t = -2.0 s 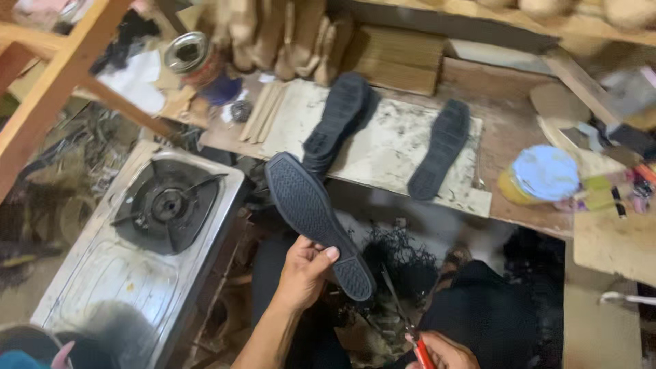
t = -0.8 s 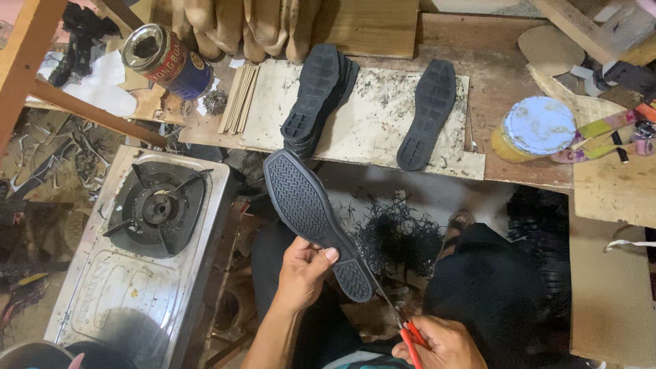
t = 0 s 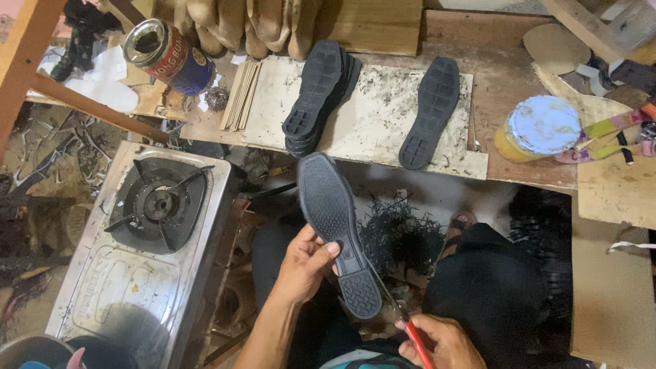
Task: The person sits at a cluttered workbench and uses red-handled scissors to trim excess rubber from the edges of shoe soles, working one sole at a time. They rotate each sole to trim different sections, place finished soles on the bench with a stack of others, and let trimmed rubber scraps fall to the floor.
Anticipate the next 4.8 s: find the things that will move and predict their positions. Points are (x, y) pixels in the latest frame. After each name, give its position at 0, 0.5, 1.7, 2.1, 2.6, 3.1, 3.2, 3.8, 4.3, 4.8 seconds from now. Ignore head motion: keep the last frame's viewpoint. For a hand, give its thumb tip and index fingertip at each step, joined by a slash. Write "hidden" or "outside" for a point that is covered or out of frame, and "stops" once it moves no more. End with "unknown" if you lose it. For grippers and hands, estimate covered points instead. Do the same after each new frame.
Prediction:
red-handled scissors: (403, 319) (408, 319) (418, 311) (415, 299) (397, 288) (403, 296) (401, 295) (399, 292) (413, 293) (405, 291)
black rubber shoe sole: (338, 234) (352, 246) (371, 269) (369, 267) (360, 265) (361, 272) (359, 272) (363, 286) (343, 262) (348, 271)
left hand: (337, 246)/(340, 223) (353, 256)/(355, 235) (367, 274)/(371, 256) (355, 259)/(353, 236) (351, 261)/(348, 240) (350, 267)/(348, 244) (349, 268)/(347, 245) (351, 278)/(352, 254) (330, 265)/(337, 249) (336, 271)/(344, 259)
right hand: (401, 346)/(399, 324) (397, 332)/(401, 327) (404, 322)/(401, 310) (405, 333)/(409, 319) (380, 314)/(405, 278) (392, 327)/(404, 292) (391, 327)/(403, 291) (387, 324)/(402, 299) (399, 323)/(411, 301) (399, 330)/(408, 293)

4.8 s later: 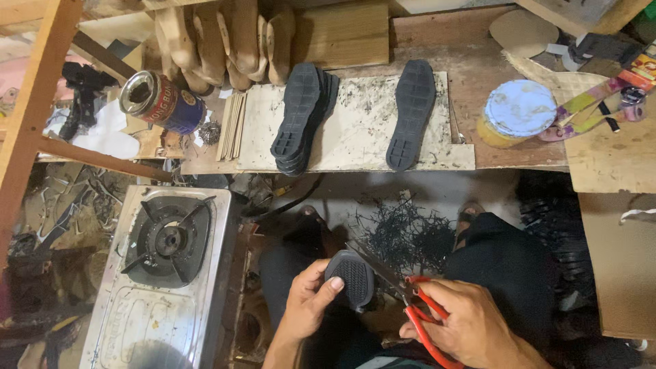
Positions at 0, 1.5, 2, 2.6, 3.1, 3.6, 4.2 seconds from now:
red-handled scissors: (406, 290) (426, 324) (429, 322) (434, 317) (433, 314) (422, 276) (454, 262)
black rubber shoe sole: (351, 279) (350, 284) (353, 290) (354, 287) (355, 287) (393, 299) (394, 279)
left hand: (339, 280)/(346, 267) (339, 283)/(346, 268) (345, 289)/(350, 272) (346, 286)/(351, 270) (349, 287)/(354, 270) (384, 298)/(386, 276) (381, 293)/(400, 284)
right hand: (405, 330)/(409, 292) (444, 348)/(430, 346) (429, 363)/(433, 329) (436, 361)/(434, 316) (430, 358)/(436, 312) (411, 303)/(420, 290) (422, 293)/(427, 277)

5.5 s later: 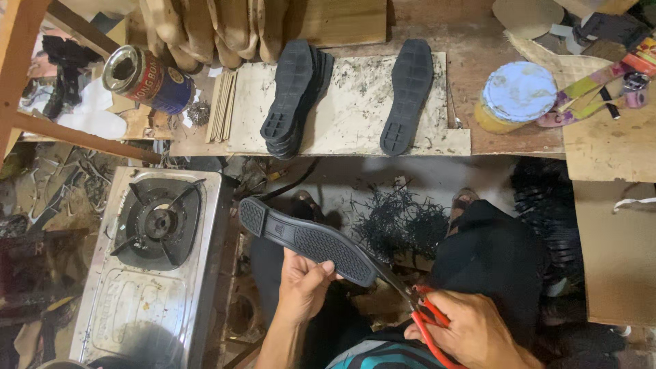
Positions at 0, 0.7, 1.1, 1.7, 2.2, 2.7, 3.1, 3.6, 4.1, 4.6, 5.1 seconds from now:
red-handled scissors: (413, 299) (408, 299) (414, 305) (403, 301) (403, 304) (393, 300) (387, 296) (398, 295) (378, 285) (400, 297) (416, 303)
black rubber shoe sole: (305, 239) (321, 248) (327, 253) (333, 260) (342, 268) (337, 274) (349, 279) (325, 252) (346, 269) (338, 273) (349, 284)
left hand: (330, 264)/(307, 224) (340, 277)/(326, 233) (331, 286)/(339, 252) (341, 275)/(339, 247) (350, 282)/(350, 254) (332, 262)/(332, 239) (345, 271)/(344, 243) (314, 246)/(319, 225) (336, 268)/(343, 246) (336, 282)/(344, 260) (344, 294)/(356, 268)
right hand: (406, 333)/(418, 307) (402, 335)/(412, 303) (410, 338)/(418, 313) (398, 333)/(405, 301) (395, 337)/(403, 308) (389, 333)/(397, 308) (383, 322)/(387, 306) (391, 328)/(397, 305) (370, 321)/(376, 278) (395, 336)/(403, 292) (414, 348)/(420, 293)

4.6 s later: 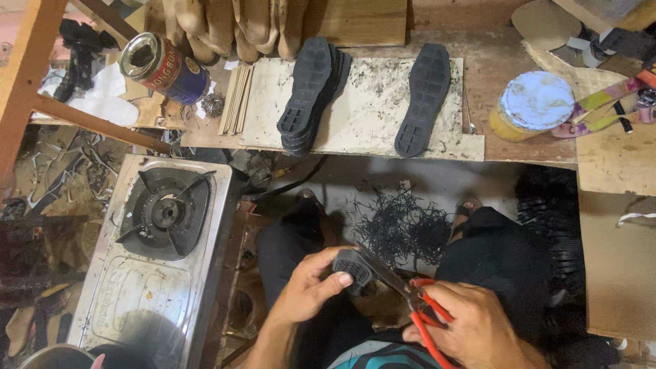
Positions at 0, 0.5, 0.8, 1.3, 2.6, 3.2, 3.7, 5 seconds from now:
red-handled scissors: (413, 296) (428, 303) (434, 308) (439, 312) (415, 276) (430, 279) (435, 289) (458, 283)
black rubber shoe sole: (352, 270) (365, 281) (354, 281) (342, 271) (351, 299) (340, 307) (330, 318) (369, 173)
left hand: (349, 279)/(357, 258) (360, 290)/(371, 266) (355, 292)/(370, 263) (357, 296)/(373, 270) (348, 257)/(364, 240) (355, 269)/(368, 264) (357, 289)/(368, 290) (319, 173)/(309, 146)
right hand: (406, 336)/(416, 292) (425, 348)/(433, 294) (443, 354)/(447, 308) (449, 358)/(452, 313) (415, 307)/(432, 274) (436, 311)/(445, 272) (447, 323)/(453, 282) (460, 306)/(472, 281)

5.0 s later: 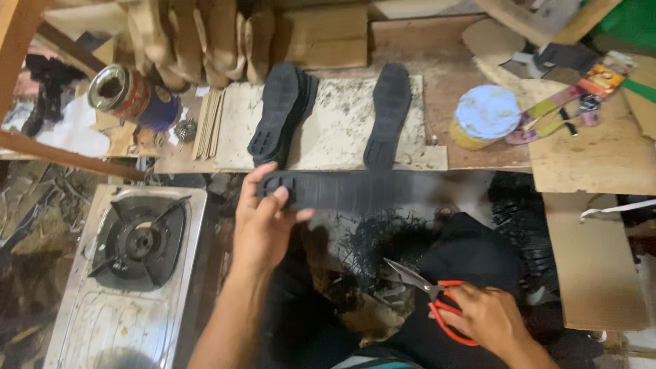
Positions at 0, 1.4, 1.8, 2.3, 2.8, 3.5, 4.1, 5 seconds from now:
red-handled scissors: (433, 291) (435, 276) (432, 275) (427, 272) (402, 306) (403, 322) (402, 323) (422, 343)
black rubber shoe sole: (333, 192) (388, 115) stops
black rubber shoe sole: (276, 111) (276, 111) (272, 103) (365, 231) (309, 232) (322, 241) (328, 250) (353, 268)
left hand: (285, 194)/(275, 168) (365, 157)/(353, 132) (268, 131)/(253, 120) (370, 266)/(369, 243) (330, 271)/(322, 237) (341, 289)/(338, 250) (335, 274)/(335, 251) (356, 285)/(358, 259)
right hand: (436, 313)/(446, 287) (434, 298)/(447, 270) (433, 298)/(445, 273) (426, 293)/(438, 283) (402, 337)/(403, 300) (401, 347)/(397, 318) (402, 346)/(395, 326) (399, 326)/(392, 320)

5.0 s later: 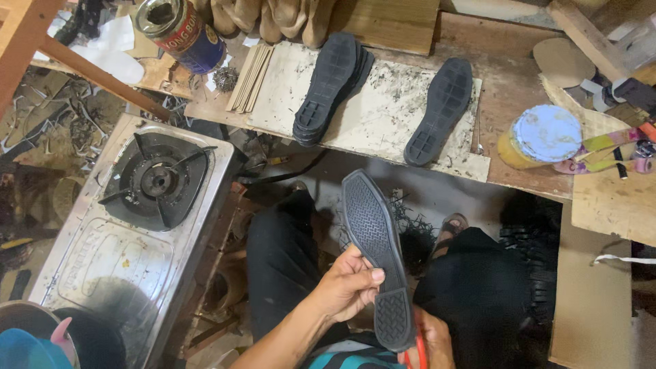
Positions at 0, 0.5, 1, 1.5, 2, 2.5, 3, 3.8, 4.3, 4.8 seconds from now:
red-handled scissors: (419, 343) (420, 312) (419, 310) (402, 291) (404, 295) (403, 293) (399, 298) (416, 308) (428, 313) (422, 312)
black rubber shoe sole: (377, 256) (384, 266) (374, 258) (372, 265) (372, 273) (365, 283) (361, 272) (355, 280) stops
left hand: (379, 273)/(384, 249) (382, 281)/(389, 258) (362, 257)/(363, 230) (362, 260)/(363, 229) (361, 267)/(364, 236) (357, 282)/(365, 250) (344, 254)/(351, 238) (345, 276)/(357, 268) (340, 271)/(351, 261) (345, 268)/(354, 256)
right hand: (400, 322)/(392, 314) (406, 324)/(398, 307) (403, 335)/(407, 332) (388, 317)/(403, 293) (390, 322)/(406, 303) (390, 320)/(408, 301) (390, 330)/(405, 316) (404, 351)/(417, 307) (419, 351)/(427, 308) (408, 350)/(420, 300)

